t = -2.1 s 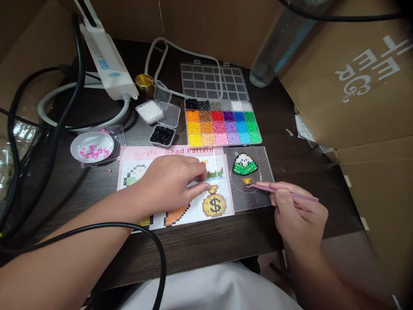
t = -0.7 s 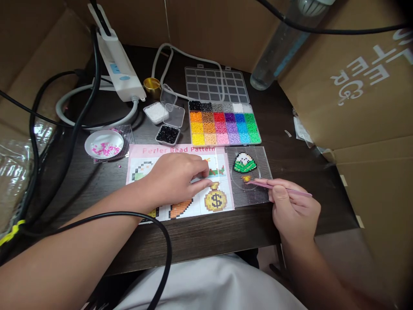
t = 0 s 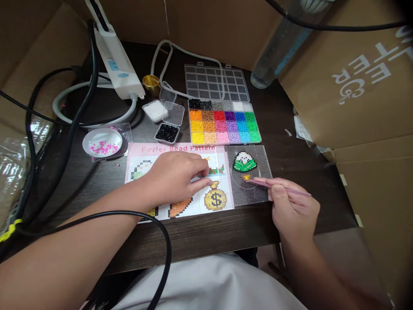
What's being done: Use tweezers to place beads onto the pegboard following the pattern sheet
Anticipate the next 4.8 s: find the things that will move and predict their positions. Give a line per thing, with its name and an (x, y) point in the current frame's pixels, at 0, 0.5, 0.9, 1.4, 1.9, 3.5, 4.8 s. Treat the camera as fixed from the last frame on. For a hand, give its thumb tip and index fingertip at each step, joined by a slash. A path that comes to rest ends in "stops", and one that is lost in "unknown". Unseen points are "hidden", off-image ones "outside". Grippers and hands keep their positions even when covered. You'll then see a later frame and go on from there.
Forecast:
pink tweezers: (279, 188) (280, 187) (279, 187) (279, 187) (279, 187) hidden (273, 166)

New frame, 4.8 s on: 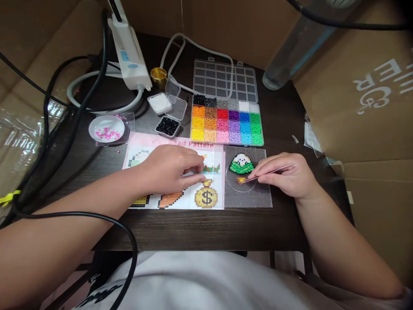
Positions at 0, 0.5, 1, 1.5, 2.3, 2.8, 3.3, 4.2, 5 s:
pink tweezers: (268, 172) (268, 174) (269, 172) (268, 173) (289, 148) (290, 138) (290, 134) (226, 111) (226, 111)
left hand: (203, 176)/(194, 175) (204, 177)/(194, 176) (204, 176)/(194, 176) (204, 176)/(194, 177) (203, 179)/(194, 177) (204, 181)/(194, 177) (203, 185)/(194, 176) stops
right hand: (255, 180)/(254, 179) (256, 181)/(254, 179) (256, 181)/(256, 179) (256, 182)/(255, 179) (288, 149)/(283, 145) (294, 134)/(291, 134) (289, 133)/(285, 129) (215, 110)/(213, 112) (214, 111)/(211, 113)

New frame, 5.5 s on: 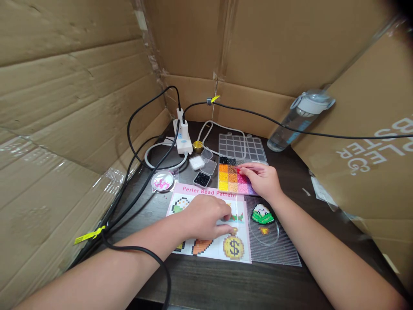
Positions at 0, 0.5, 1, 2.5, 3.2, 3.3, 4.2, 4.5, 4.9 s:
pink tweezers: (248, 168) (276, 168) (303, 235) (305, 205) (251, 171) (251, 171) (251, 171) (254, 171) (303, 202)
right hand: (240, 168)/(237, 168) (261, 165)/(260, 165) (288, 231)/(286, 229) (287, 202)/(284, 201) (242, 169)/(240, 169) (241, 170)/(240, 169) (240, 169)/(239, 170) (243, 168)/(243, 168) (288, 195)/(286, 196)

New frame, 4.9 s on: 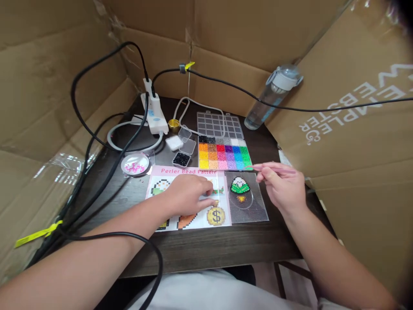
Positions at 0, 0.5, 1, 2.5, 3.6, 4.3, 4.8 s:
pink tweezers: (271, 170) (270, 203) (269, 204) (257, 156) (227, 149) (277, 158) (273, 209)
right hand: (259, 166)/(258, 167) (259, 201)/(257, 199) (258, 202)/(255, 200) (244, 155)/(243, 156) (216, 143)/(219, 148) (265, 154)/(265, 157) (262, 204)/(259, 204)

